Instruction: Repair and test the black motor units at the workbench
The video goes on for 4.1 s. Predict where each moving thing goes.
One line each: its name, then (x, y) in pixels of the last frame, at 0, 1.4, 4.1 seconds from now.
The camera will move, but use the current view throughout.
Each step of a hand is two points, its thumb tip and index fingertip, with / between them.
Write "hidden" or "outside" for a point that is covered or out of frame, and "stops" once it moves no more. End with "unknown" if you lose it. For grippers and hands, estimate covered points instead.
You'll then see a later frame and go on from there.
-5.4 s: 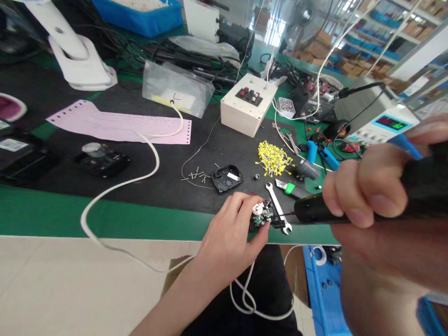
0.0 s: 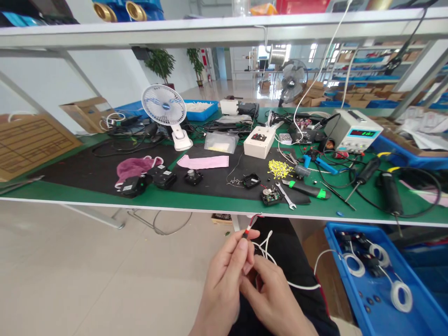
open black motor unit with circuit board: (270, 196) (270, 196) (255, 248)
white cable: (265, 250) (265, 256) (281, 256)
left hand: (242, 242)/(253, 233) (249, 244)/(254, 240) (258, 254)/(258, 239)
right hand: (240, 276)/(243, 278) (266, 242)/(263, 240) (349, 198)/(356, 202)

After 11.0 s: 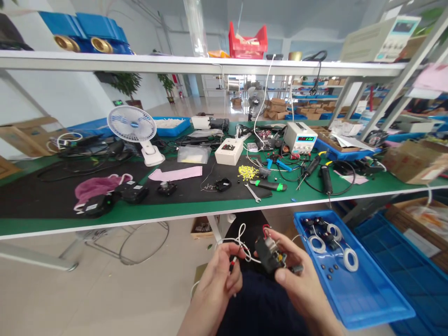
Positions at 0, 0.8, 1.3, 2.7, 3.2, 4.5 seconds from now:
open black motor unit with circuit board: (271, 254) (263, 260) (264, 251) (271, 253) (264, 263) (268, 266)
white cable: (242, 246) (234, 241) (235, 240) (235, 243) stops
left hand: (227, 253)/(243, 254) (245, 264)/(251, 250) (243, 266)/(250, 248) (253, 269)/(254, 268) (242, 273)/(249, 264) (247, 278)/(251, 269)
right hand: (275, 275)/(267, 233) (270, 250)/(259, 242) (261, 259)/(265, 235) (265, 255)/(267, 233) (256, 273)/(259, 243) (260, 272)/(262, 243)

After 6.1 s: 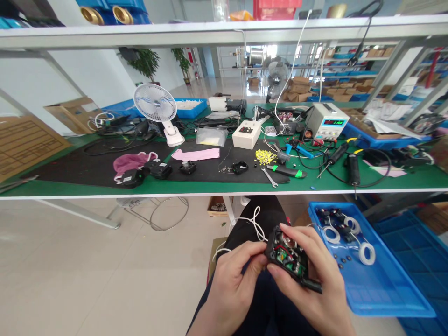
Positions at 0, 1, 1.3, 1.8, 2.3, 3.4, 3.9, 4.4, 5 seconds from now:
open black motor unit with circuit board: (287, 254) (285, 265) (288, 258) (280, 250) (254, 252) (225, 217) (226, 221) (228, 224) (234, 229)
white cable: (255, 224) (255, 226) (258, 221) (258, 219) (254, 214) (253, 227) (252, 228) (251, 230) (253, 233)
silver open-end wrench: (270, 176) (270, 176) (270, 176) (270, 176) (270, 176) (276, 220) (251, 256) (228, 269) (273, 219)
left hand: (262, 258)/(270, 250) (256, 264)/(265, 255) (260, 262)/(267, 254) (252, 259)/(263, 248) (240, 262)/(249, 227) (226, 220)/(228, 216) (230, 226)/(224, 215) (234, 228)/(228, 222) (232, 239)/(232, 226)
right hand: (276, 263)/(283, 230) (273, 272)/(282, 235) (275, 272)/(282, 232) (270, 261)/(278, 226) (269, 272)/(268, 200) (290, 228)/(301, 227) (263, 284)/(254, 277) (242, 295)/(227, 291) (286, 212)/(281, 215)

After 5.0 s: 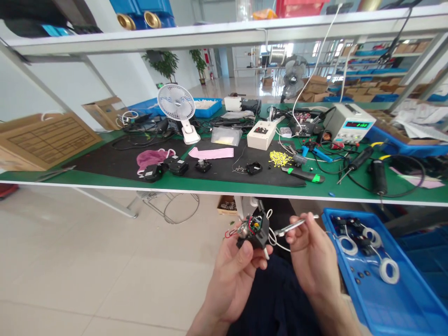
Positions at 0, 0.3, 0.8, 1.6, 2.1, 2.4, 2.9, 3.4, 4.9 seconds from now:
open black motor unit with circuit board: (253, 231) (249, 228) (252, 232) (263, 241) (259, 215) (254, 189) (263, 180) (260, 183) (259, 182)
white cable: (273, 237) (270, 228) (270, 230) (271, 219) (277, 236) (268, 214) (263, 201) (262, 198) (257, 199)
silver open-end wrench: (295, 225) (303, 279) (304, 262) (305, 244) (297, 222) (295, 192) (286, 175) stops
left hand: (252, 241)/(251, 228) (255, 236)/(248, 224) (259, 245)/(247, 223) (271, 260)/(263, 228) (259, 222)/(255, 204) (263, 194)/(254, 183) (266, 186)/(265, 174) (261, 193)/(254, 176) (254, 188)/(255, 186)
right hand: (308, 218)/(301, 221) (302, 293)/(311, 282) unknown

